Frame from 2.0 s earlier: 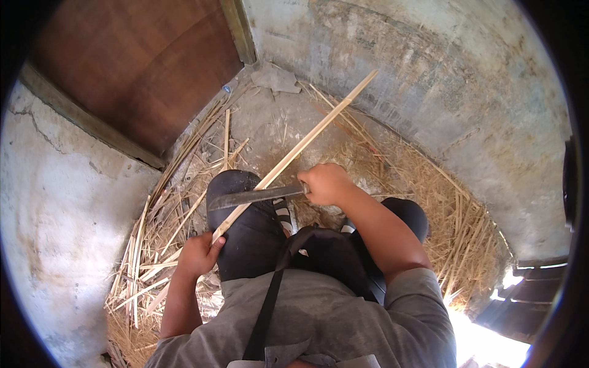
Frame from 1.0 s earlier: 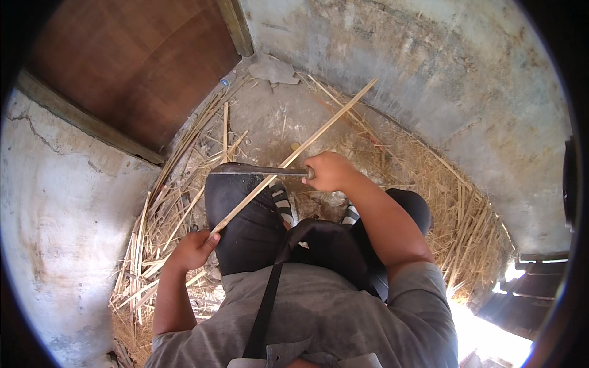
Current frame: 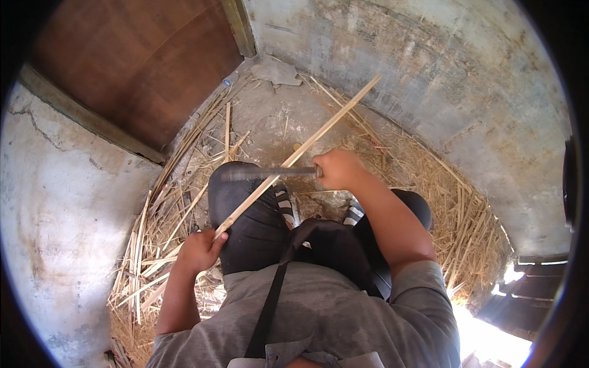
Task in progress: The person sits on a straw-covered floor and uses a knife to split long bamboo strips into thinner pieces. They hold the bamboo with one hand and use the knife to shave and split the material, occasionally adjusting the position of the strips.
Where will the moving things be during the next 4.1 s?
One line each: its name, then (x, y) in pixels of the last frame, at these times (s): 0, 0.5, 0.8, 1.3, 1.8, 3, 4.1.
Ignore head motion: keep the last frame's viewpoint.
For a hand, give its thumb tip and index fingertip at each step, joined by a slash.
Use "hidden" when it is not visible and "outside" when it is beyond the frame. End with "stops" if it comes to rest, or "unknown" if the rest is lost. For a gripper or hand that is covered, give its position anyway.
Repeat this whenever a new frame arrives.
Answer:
long bamboo strip: (295, 155) (298, 155) (295, 154) (298, 159) (295, 147) (292, 142) (296, 138)
long-bladed knife: (276, 172) (292, 158) (312, 129) (340, 130) (304, 143) (309, 131) (309, 128)
right hand: (317, 181)/(324, 167) (317, 178)/(320, 162) (329, 163)/(337, 153) (345, 155)/(347, 143) (327, 171)/(329, 161) (325, 162)/(329, 150) (326, 160)/(333, 148)

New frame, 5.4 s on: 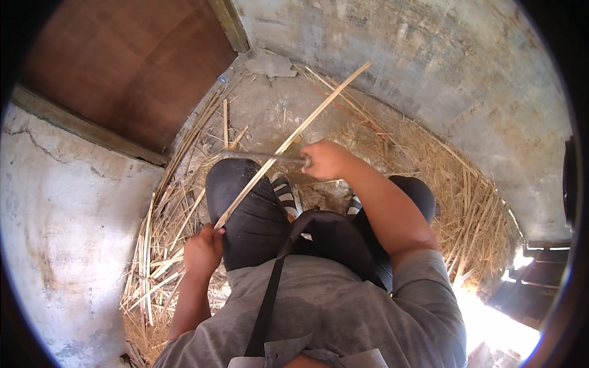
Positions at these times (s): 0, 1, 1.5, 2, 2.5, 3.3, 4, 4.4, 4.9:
long-bladed knife: (271, 157) (292, 146) (298, 140) (301, 135) (311, 120) (264, 166) (308, 123) (299, 145) (264, 165)
right hand: (308, 171)/(309, 156) (312, 167)/(314, 148) (314, 162)/(317, 146) (313, 160)/(317, 145) (321, 151)/(328, 137) (304, 176)/(305, 161) (321, 152)/(326, 138) (311, 169)/(314, 152) (309, 171)/(311, 156)

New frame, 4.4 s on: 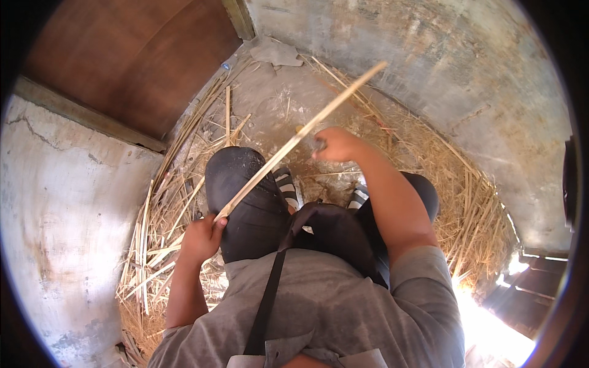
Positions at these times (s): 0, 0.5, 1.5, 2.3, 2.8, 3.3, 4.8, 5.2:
long-bladed knife: (300, 136) (264, 156) (277, 136) (260, 164) (264, 153) (273, 145) (277, 139) (257, 171)
right hand: (312, 161)/(316, 144) (310, 162)/(312, 148) (315, 160)/(317, 143) (307, 159)/(306, 148) (308, 161)/(307, 148) (311, 159)/(311, 148) (309, 161)/(311, 148) (302, 169)/(299, 159)

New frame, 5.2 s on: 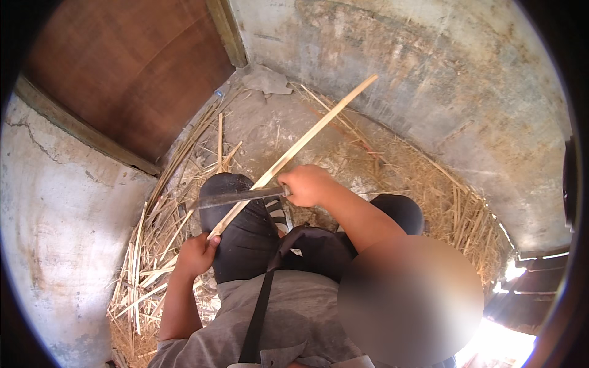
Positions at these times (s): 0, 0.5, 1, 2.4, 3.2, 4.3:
long bamboo strip: (289, 155) (285, 151) (281, 145) (284, 156) stops
long-bladed knife: (249, 195) (254, 184) (263, 166) (263, 166) (249, 181) (299, 142)
right hand: (293, 193)/(290, 185) (295, 190)/(294, 181) (303, 182)/(301, 173) (300, 182)/(299, 171) (293, 189)/(293, 178) (314, 166)/(319, 153)

